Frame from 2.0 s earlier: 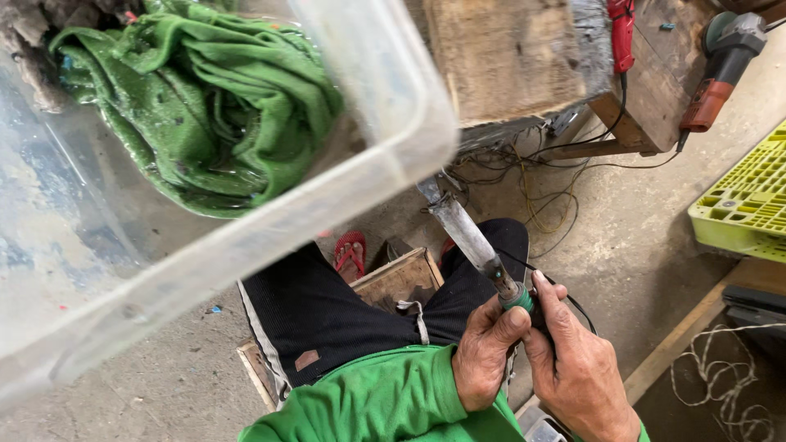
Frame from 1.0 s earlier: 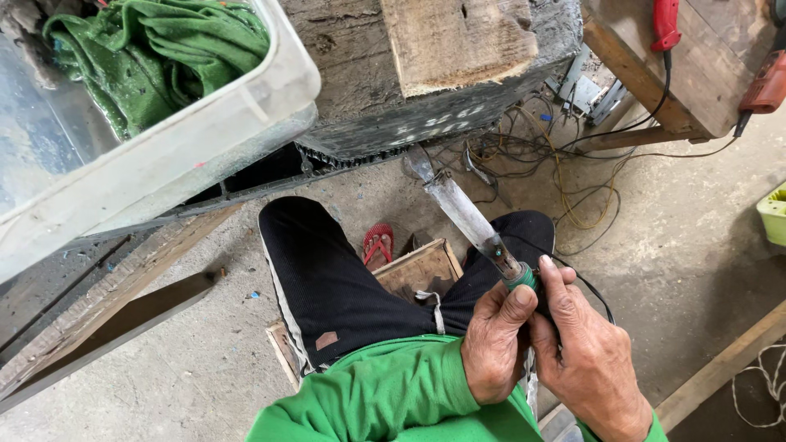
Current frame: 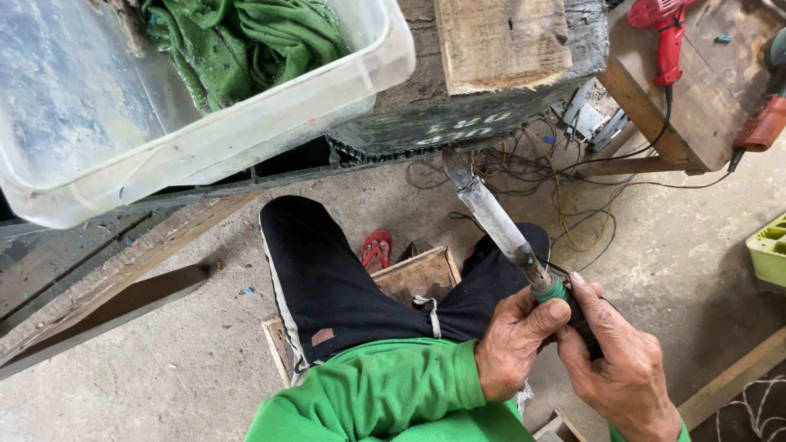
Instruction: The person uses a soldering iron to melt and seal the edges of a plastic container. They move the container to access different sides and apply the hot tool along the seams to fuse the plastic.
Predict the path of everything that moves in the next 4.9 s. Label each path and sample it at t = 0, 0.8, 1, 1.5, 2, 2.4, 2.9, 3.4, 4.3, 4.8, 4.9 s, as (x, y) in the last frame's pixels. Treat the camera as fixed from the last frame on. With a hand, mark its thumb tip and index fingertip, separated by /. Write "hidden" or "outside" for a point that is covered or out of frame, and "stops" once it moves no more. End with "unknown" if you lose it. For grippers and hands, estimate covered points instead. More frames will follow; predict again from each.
left hand: (560, 303)/(589, 290) (564, 308)/(584, 293) (560, 306)/(578, 296) (498, 275)/(490, 254) (395, 172)/(336, 144) (388, 178)/(333, 153) (389, 201)/(333, 189) (529, 307)/(553, 299) (548, 317)/(559, 316) (551, 304)/(563, 313) (549, 305)/(560, 312)
right hand: (561, 324)/(577, 275) (566, 327)/(583, 272) (561, 325)/(578, 270) (551, 328)/(574, 270) (541, 327)/(566, 270) (539, 328)/(567, 269) (539, 326)/(566, 268) (540, 320)/(562, 263) (522, 335)/(533, 291) (526, 328)/(536, 281) (525, 330)/(533, 281)

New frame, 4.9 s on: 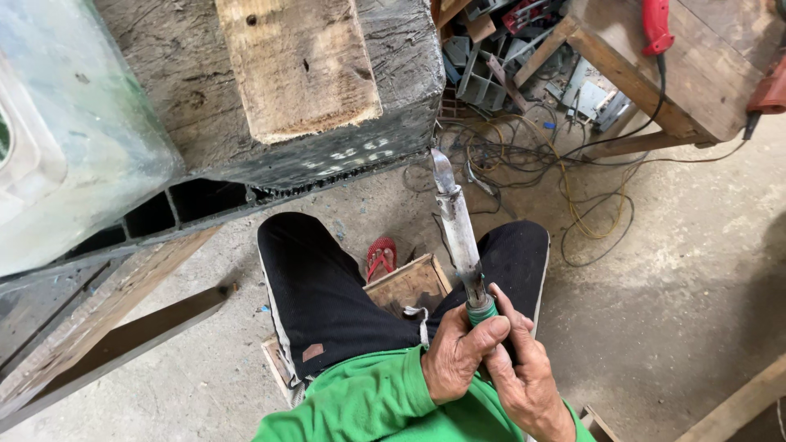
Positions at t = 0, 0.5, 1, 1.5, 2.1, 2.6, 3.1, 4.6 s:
soldering iron with green and black handle: (468, 265) (444, 272) (424, 270) (420, 265) (425, 265) (420, 269) (412, 272) (425, 259)
left hand: (499, 321)/(523, 323) (441, 333)/(470, 293) (401, 320)/(432, 303) (400, 315)/(428, 300) (408, 323)/(434, 304) (402, 328)/(428, 310) (391, 323)/(420, 312) (399, 310)/(421, 298)
right hand: (489, 343)/(497, 292) (446, 360)/(445, 323) (399, 349)/(418, 310) (391, 339)/(410, 298) (401, 344)/(417, 307) (397, 349)/(415, 310) (387, 347)/(402, 310) (394, 332)/(417, 289)

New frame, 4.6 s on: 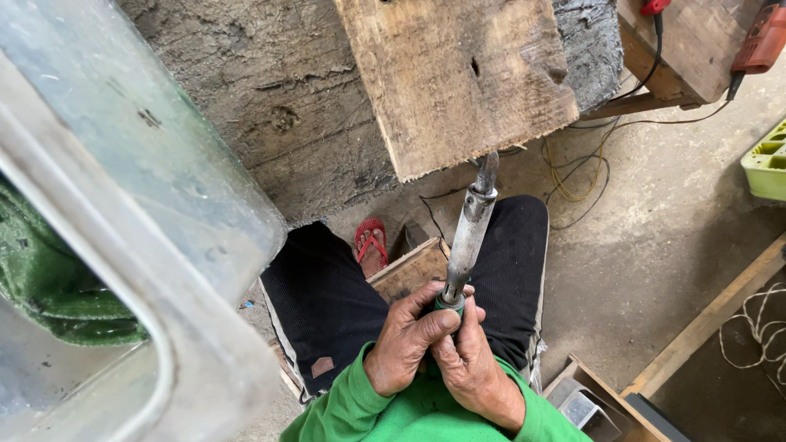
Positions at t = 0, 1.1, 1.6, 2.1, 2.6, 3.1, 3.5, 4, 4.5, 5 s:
soldering iron with green and black handle: (464, 254) hidden (470, 241) (458, 287) (455, 277) (449, 271) (445, 269) stops
left hand: (452, 314)/(468, 298) (475, 301)/(487, 288) (448, 336)/(457, 320) (450, 367)/(464, 341) (445, 357)/(461, 334) (440, 343)/(454, 321) (439, 339)/(452, 317) (436, 335)/(449, 311) stops
right hand: (435, 334)/(451, 285) (456, 319)/(465, 275) (445, 336)/(448, 308) (438, 371)/(444, 325) (438, 366)/(449, 316) (428, 358)/(440, 306) (424, 357)/(440, 302) (421, 354)/(435, 298) stops

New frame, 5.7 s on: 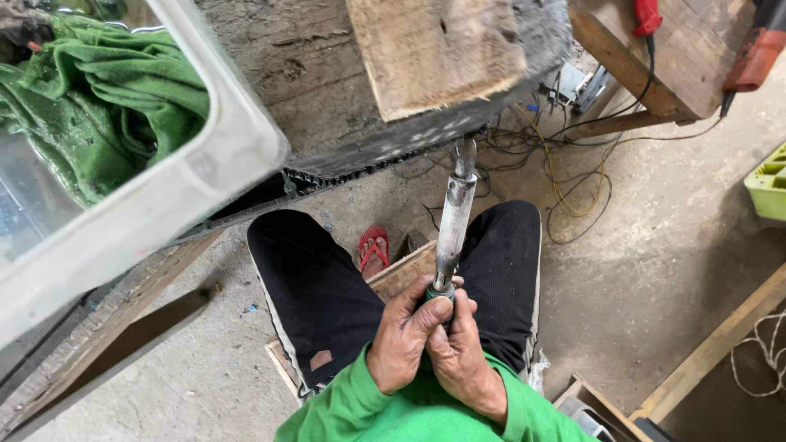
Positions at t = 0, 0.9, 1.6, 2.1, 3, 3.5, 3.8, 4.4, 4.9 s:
soldering iron with green and black handle: (450, 243) (444, 250) (425, 262) (419, 260) (418, 261) (417, 262) (417, 259) (427, 253) (429, 260)
left hand: (443, 301)/(458, 287) (439, 314)/(455, 297) (414, 330)/(434, 319) (412, 326)/(425, 311) (407, 322)/(424, 311) (404, 322)/(422, 312) (405, 320)/(423, 311) (423, 316)/(437, 303) (427, 328)/(443, 311)
right hand: (434, 331)/(441, 287) (431, 345)/(441, 298) (409, 378)/(436, 328) (402, 371)/(422, 316) (397, 381)/(421, 321) (398, 373)/(424, 316) (395, 378)/(421, 318) (409, 350)/(421, 299) (419, 365)/(434, 315)

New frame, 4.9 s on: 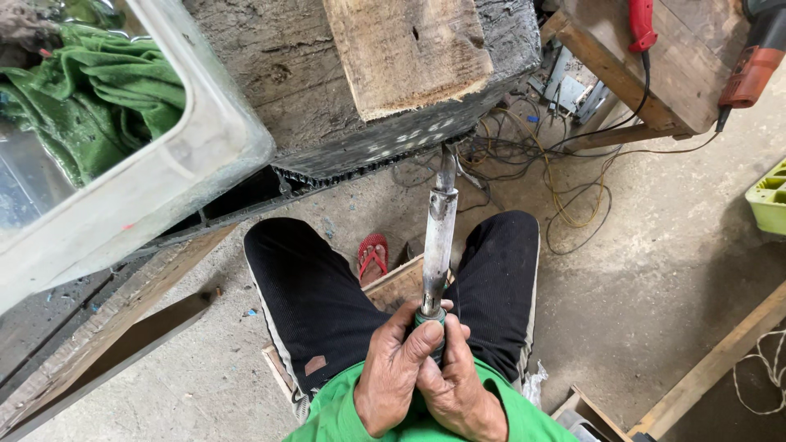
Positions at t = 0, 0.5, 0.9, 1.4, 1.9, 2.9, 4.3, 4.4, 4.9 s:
soldering iron with green and black handle: (436, 260) (432, 262) (420, 268) (414, 281) (407, 272) (412, 270) (408, 257) stops
left hand: (434, 324)/(450, 309) (445, 402)/(406, 300) (420, 367)/(383, 313) (413, 371)/(384, 336) (395, 364)/(369, 342) (399, 354)/(363, 335) (394, 324)/(370, 312) (394, 323)/(370, 311) (395, 336)/(376, 338)
right hand: (425, 365)/(441, 316) (413, 357)/(404, 324) (415, 349)/(402, 328) (580, 236)/(561, 206) (485, 130)/(484, 49) (475, 94)/(487, 49) (454, 81)/(478, 39) (447, 99)/(472, 40) (441, 98)/(460, 38)

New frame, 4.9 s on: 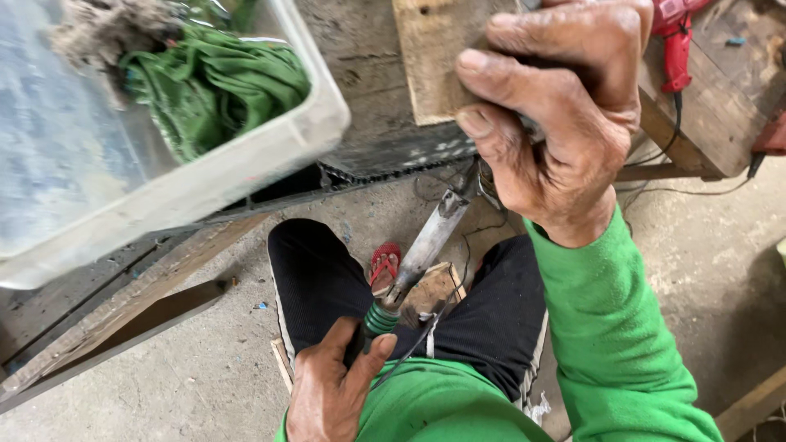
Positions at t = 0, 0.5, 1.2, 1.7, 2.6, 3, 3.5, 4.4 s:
soldering iron with green and black handle: (411, 268) (403, 281) (399, 285) (399, 288) (401, 282) (402, 282) (402, 271) (396, 282)
left hand: (387, 338)/(369, 339) (387, 346)/(368, 342) (380, 351)/(349, 345) (382, 355)/(349, 357) (387, 353)/(350, 354) (386, 347)/(353, 347) (381, 336)/(351, 342) (378, 343)/(361, 358)
right hand: (454, 118)/(476, 69) (455, 116)/(476, 69) (447, 138)/(465, 79) (443, 148)/(445, 88) (453, 142)/(455, 83) (457, 134)/(465, 88) (469, 120)/(476, 83) (458, 110)/(470, 72)

